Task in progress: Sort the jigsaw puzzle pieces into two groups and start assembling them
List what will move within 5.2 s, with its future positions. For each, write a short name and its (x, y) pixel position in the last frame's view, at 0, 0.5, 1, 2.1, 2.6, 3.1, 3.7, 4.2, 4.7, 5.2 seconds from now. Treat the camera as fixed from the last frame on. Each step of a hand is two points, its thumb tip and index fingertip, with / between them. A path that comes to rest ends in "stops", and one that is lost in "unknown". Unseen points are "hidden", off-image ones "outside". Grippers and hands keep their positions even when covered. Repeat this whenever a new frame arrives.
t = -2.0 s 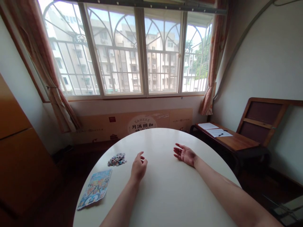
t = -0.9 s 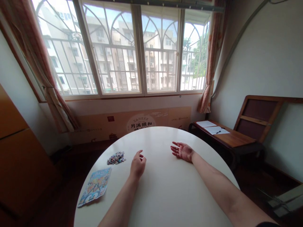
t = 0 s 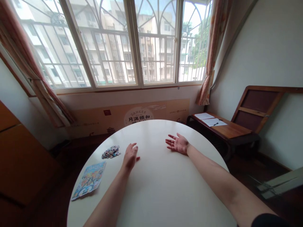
left hand: (136, 146)/(137, 144) (140, 147)/(140, 146) (138, 147)/(141, 146) (142, 149)/(139, 146) (144, 152)/(142, 148) (145, 157)/(144, 150) (133, 158)/(138, 151) (135, 154)/(135, 144) (131, 156)/(137, 152) (129, 150)/(129, 150)
right hand: (176, 134)/(169, 136) (172, 133)/(168, 134) (168, 138)/(167, 134) (172, 136)/(173, 128) (166, 143)/(169, 134) (166, 145)/(168, 136) (177, 146)/(179, 132) (176, 143)/(179, 131) (179, 144)/(180, 132) (179, 143)/(177, 139)

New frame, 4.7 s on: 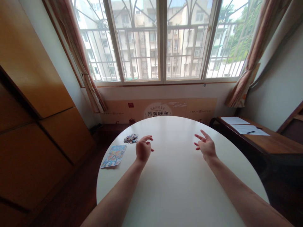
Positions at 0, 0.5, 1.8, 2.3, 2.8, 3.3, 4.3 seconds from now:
Bluey puzzle picture sheet: (114, 156) (114, 156) hidden (130, 168) (162, 194) (181, 224) outside
left hand: (148, 144)/(153, 141) (146, 138)/(146, 138) unknown
right hand: (198, 143)/(201, 131) (198, 142)/(196, 137) (197, 143)/(201, 145) (194, 142)/(198, 145) (190, 145)/(196, 148) stops

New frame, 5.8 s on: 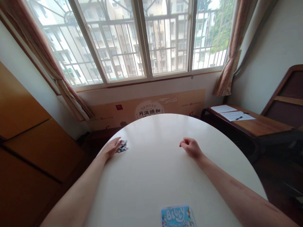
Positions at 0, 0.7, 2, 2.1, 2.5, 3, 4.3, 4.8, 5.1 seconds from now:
pile of jigsaw pieces: (121, 146) (129, 148) (169, 170) (168, 170) (166, 173) (166, 178) (172, 181) stops
left hand: (123, 140)/(121, 138) (134, 145)/(135, 141) (169, 152)/(174, 156) unknown
right hand: (182, 144)/(187, 147) (181, 144)/(186, 146) (178, 142)/(180, 145) (179, 145)/(182, 149) (166, 171)/(159, 161) (165, 186)/(156, 171) (183, 170)/(174, 168) (184, 174)/(176, 169) (185, 166)/(175, 165)

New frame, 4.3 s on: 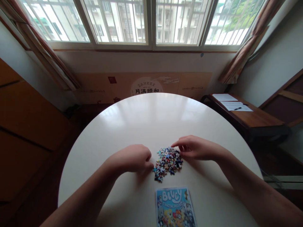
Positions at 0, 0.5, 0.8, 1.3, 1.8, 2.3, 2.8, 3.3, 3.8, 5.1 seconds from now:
gray-white jigsaw piece: hidden hidden hidden hidden (160, 149) (154, 143) (146, 132) (145, 129) (142, 125) (141, 123)
left hand: (152, 166)/(144, 170) (153, 163)/(144, 168) (155, 149)/(156, 149) (156, 149)/(163, 150) (158, 152)/(160, 152) (153, 144)/(151, 146) (142, 133)/(142, 132) (143, 128)/(144, 128) (141, 125)/(142, 125) (152, 140)/(157, 136)
right hand: (182, 154)/(171, 151) (182, 158)/(173, 153) (183, 150)/(172, 148) (181, 152)/(170, 152) (179, 151)/(171, 152) (178, 151)/(171, 151) (178, 150)/(171, 150) (174, 134)/(171, 135) (164, 145)/(159, 146) (166, 128)/(162, 128)

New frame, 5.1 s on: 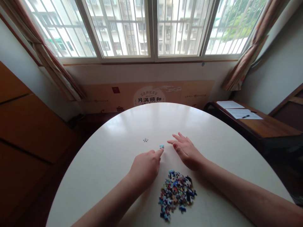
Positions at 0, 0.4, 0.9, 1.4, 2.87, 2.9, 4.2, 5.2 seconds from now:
light blue jigsaw piece: (162, 147) (162, 144) (159, 141) (157, 138) stops
blue patterned jigsaw piece: hidden hidden hidden hidden (172, 172) (172, 172) (167, 164) (151, 147)
left hand: (157, 158)/(162, 152) (155, 150)/(160, 143) (156, 147)/(152, 137) (145, 146)/(142, 138) (149, 145)/(144, 137) (150, 145)/(144, 137) (161, 166)/(169, 167) (148, 148)/(152, 148)
right hand: (172, 144)/(167, 142) (171, 145)/(166, 145) (169, 148)/(165, 146) (170, 149)/(165, 147) (182, 166)/(170, 174) (182, 166)/(170, 173) (181, 153)/(176, 160) (180, 152)/(174, 157)

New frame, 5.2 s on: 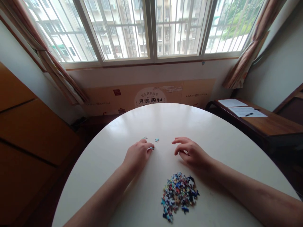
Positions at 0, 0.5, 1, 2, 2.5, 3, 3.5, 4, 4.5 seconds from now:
blue patterned jigsaw piece: (153, 148) (151, 144) (152, 142) (154, 139) stops
left hand: (150, 149)/(154, 149) (149, 147)/(151, 148) (152, 147)/(153, 141) (152, 144)/(153, 140) (153, 144)/(154, 140) (154, 144)/(155, 140) (154, 144)/(155, 141) (154, 144)/(155, 141) (143, 143)/(144, 137)
right hand: (181, 152)/(176, 157) (181, 153)/(176, 158) (179, 154)/(175, 158) (176, 155)/(173, 158) unknown

